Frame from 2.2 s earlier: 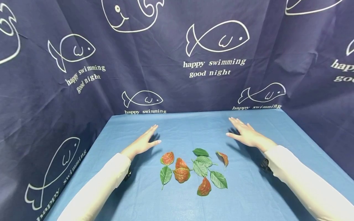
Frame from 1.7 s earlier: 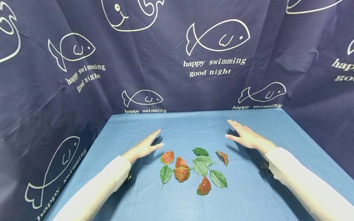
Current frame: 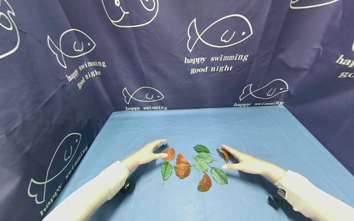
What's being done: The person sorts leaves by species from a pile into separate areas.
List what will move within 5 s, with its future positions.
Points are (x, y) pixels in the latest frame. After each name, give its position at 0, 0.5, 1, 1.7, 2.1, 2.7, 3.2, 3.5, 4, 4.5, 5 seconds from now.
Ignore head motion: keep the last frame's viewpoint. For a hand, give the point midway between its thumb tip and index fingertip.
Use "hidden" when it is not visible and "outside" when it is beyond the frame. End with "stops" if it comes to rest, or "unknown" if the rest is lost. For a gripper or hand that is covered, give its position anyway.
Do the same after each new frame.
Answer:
small red leaf with green edge: (169, 154) (169, 154) (168, 155) (168, 153) (170, 150) (176, 146) (182, 139) (185, 138) (187, 134) (192, 132) (197, 133)
left hand: (170, 148) (168, 155) (167, 156) (167, 154) (169, 151) (175, 147) (181, 140) (184, 139) (187, 135) (192, 133) (198, 132)
right hand: (227, 156) (226, 160) (226, 163) stops

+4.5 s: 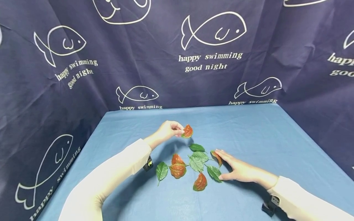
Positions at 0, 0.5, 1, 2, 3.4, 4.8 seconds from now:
small red leaf with green edge: (188, 131) (192, 132) (199, 130) (209, 130) (221, 126) (228, 126)
left hand: (187, 132) (193, 131) (200, 130) (209, 129) (223, 125) (229, 128)

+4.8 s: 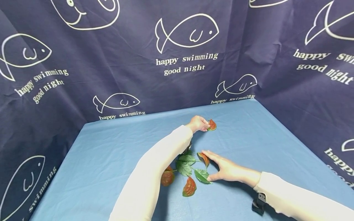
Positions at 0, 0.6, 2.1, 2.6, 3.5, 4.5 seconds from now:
left hand: (213, 128) (211, 125) (199, 129) (189, 134) (168, 148) (165, 158)

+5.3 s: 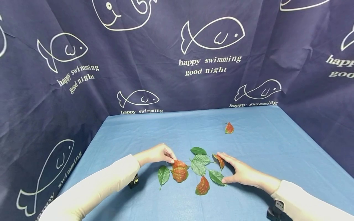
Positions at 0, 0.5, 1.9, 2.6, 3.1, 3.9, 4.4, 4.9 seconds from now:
red leaf with green edge: (179, 164) (179, 162) (179, 152) (186, 144) (188, 140) (194, 138) (199, 137) (204, 133)
left hand: (178, 163) (176, 161) (177, 151) (184, 145) (186, 142) (192, 140) (198, 138) (203, 135)

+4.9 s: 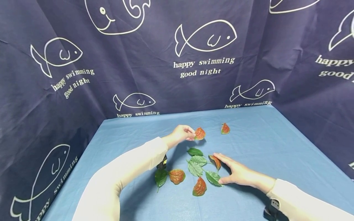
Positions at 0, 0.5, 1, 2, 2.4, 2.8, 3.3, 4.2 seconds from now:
red leaf with green edge: (200, 134) (203, 131) (207, 128) (215, 127) stops
left hand: (199, 136) (203, 132) (207, 129) (215, 128) (217, 130) (215, 132) (210, 129) (197, 124)

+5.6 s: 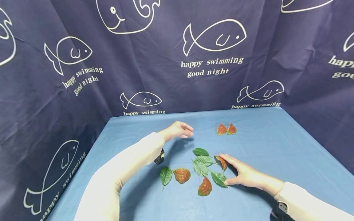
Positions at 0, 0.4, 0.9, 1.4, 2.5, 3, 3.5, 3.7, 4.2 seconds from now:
broad red-brown leaf with green edge: (182, 176) (182, 176) (182, 176) (182, 176) (182, 176) (183, 175) (184, 176) (184, 175) (186, 166)
left hand: (196, 133) (193, 131) (186, 136) (181, 146) (182, 165) (182, 172) (182, 174) (182, 172) (185, 164)

